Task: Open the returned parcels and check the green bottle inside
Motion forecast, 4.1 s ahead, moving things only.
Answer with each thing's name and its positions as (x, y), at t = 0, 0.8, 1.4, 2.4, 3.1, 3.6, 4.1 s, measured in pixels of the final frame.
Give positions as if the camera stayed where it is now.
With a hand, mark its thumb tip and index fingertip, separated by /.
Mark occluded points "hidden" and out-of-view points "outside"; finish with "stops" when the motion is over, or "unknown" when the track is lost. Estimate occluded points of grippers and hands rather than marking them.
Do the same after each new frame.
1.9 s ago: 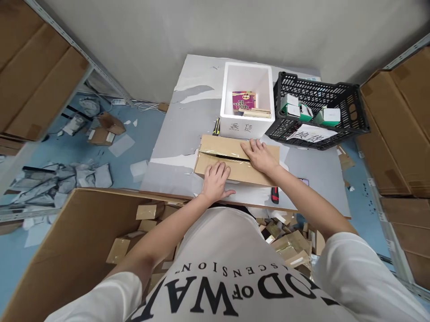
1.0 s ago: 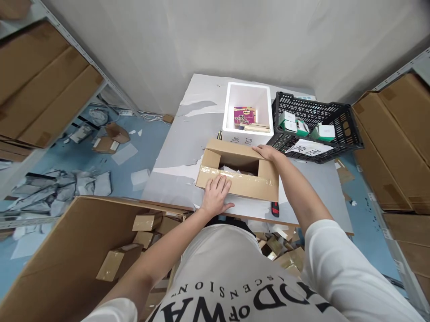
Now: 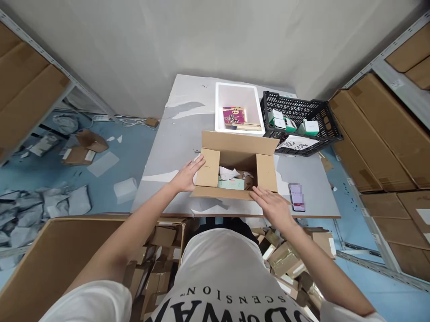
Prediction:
crumpled white packing paper: (228, 174) (228, 174) (228, 174) (228, 174) (228, 174) (237, 171) (230, 175)
left hand: (204, 188)/(205, 160) (192, 183)/(205, 160) (233, 192)/(225, 186) (221, 199)/(199, 163) (216, 189)/(208, 168) (235, 180)/(232, 170) (228, 179)/(225, 172)
right hand: (265, 203)/(248, 194) (248, 221)/(245, 201) (244, 184)/(243, 185) (263, 186)/(278, 171) (250, 179)/(251, 174) (237, 179)/(241, 175) unknown

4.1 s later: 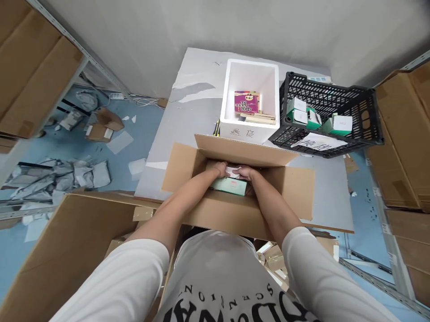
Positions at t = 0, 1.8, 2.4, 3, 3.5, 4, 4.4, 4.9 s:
brown cardboard shipping box: (239, 182) (239, 182) (240, 179) (241, 170) (250, 155) (247, 139) (250, 146) (248, 143)
green and white product carton: (230, 186) (226, 187) (227, 177) (228, 167) (246, 147) (253, 178) (258, 200) (241, 191)
crumpled white packing paper: (232, 172) (179, 190) (187, 192) stops
left hand: (229, 176)/(228, 167) (182, 180)/(171, 169) (222, 223)/(225, 193) (215, 203)/(225, 185) (225, 188)/(235, 170) (232, 180)/(232, 158) (228, 185)/(232, 166) (246, 203)/(240, 187)

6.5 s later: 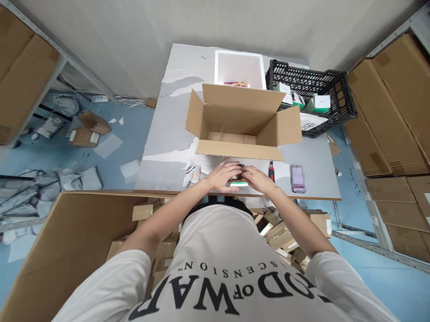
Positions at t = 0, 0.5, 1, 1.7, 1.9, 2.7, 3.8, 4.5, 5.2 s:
green and white product carton: (237, 180) (236, 175) (235, 174) (227, 175) (227, 177) (228, 176) (244, 197) stops
light green bottle: hidden hidden hidden (228, 173) (228, 173) (231, 174) (255, 157) (257, 156) (261, 153)
left hand: (236, 192)/(242, 175) (234, 185)/(239, 176) (233, 171)/(227, 174) (229, 182)/(229, 168) (230, 183)/(230, 169) (234, 183)/(230, 164) (249, 186)/(237, 163) (244, 174)/(250, 170) (241, 177)/(239, 169)
right hand: (242, 179)/(238, 179) (244, 176)/(239, 177) (242, 175)/(238, 174) (226, 179)/(233, 169) (227, 181)/(232, 172) (236, 178)/(237, 165) (283, 132)/(271, 127) (276, 139)/(269, 122) (288, 132)/(277, 116)

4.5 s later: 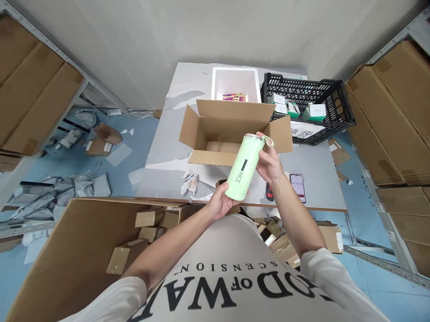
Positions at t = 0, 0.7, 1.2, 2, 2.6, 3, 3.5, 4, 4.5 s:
green and white product carton: (228, 202) (228, 202) (228, 202) (228, 202) (228, 202) (228, 202) (223, 194) (222, 193) (220, 189)
light green bottle: (245, 166) (247, 163) (244, 166) (244, 163) (242, 161) (240, 164) (250, 161) (236, 184) (224, 182)
left hand: (230, 184)/(239, 179) (227, 187)/(228, 179) (219, 180)/(235, 181) (218, 181)/(235, 183) (228, 187)/(230, 177) (221, 186)/(233, 183) (217, 194)/(214, 179) (226, 197)/(223, 179) (224, 194)/(221, 180)
right hand: (259, 150)/(256, 133) (269, 144)/(262, 128) (262, 143)/(258, 130) (269, 146)/(258, 129) (259, 146)/(267, 125) (260, 147)/(260, 138) (264, 161)/(280, 147) (245, 192)/(252, 185) (226, 189)/(227, 181)

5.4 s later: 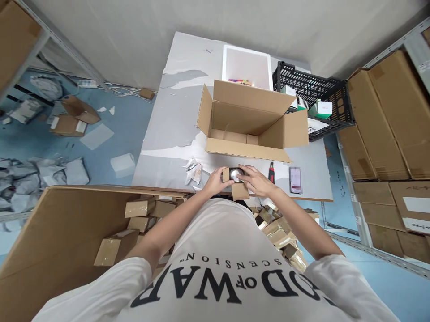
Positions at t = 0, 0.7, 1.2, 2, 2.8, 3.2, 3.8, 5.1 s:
green and white product carton: (235, 178) (238, 179) (241, 176) (245, 173) (242, 172) (242, 170) (242, 172) hidden
left hand: (234, 182)/(229, 169) (233, 179)/(230, 167) (236, 191)/(235, 174) (234, 182)/(234, 175) (235, 182)/(233, 171) (235, 182)/(234, 171) (233, 182)/(234, 170) (229, 182)/(226, 175)
right hand: (246, 183)/(236, 178) (242, 179)/(240, 174) (244, 177)/(239, 172) (247, 181)/(247, 166) (239, 167)/(235, 166) (240, 166)/(236, 165) (238, 185)/(237, 171) unknown

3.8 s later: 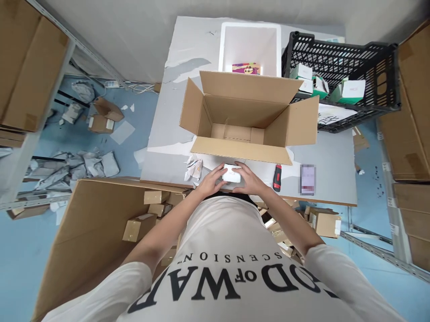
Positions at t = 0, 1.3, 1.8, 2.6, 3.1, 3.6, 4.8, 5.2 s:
brown cardboard shipping box: (247, 118) (247, 118) (247, 118) (247, 118) (243, 123) (244, 126) (238, 156) (239, 155)
green and white product carton: (232, 174) hidden (391, 72) (355, 85) stops
left hand: (226, 183)/(228, 170) (224, 181)/(223, 173) (211, 188)/(208, 182) (206, 179)/(204, 173) (210, 150)/(209, 147) (208, 153)/(208, 149) (199, 177)/(198, 166) (207, 188)/(208, 180)

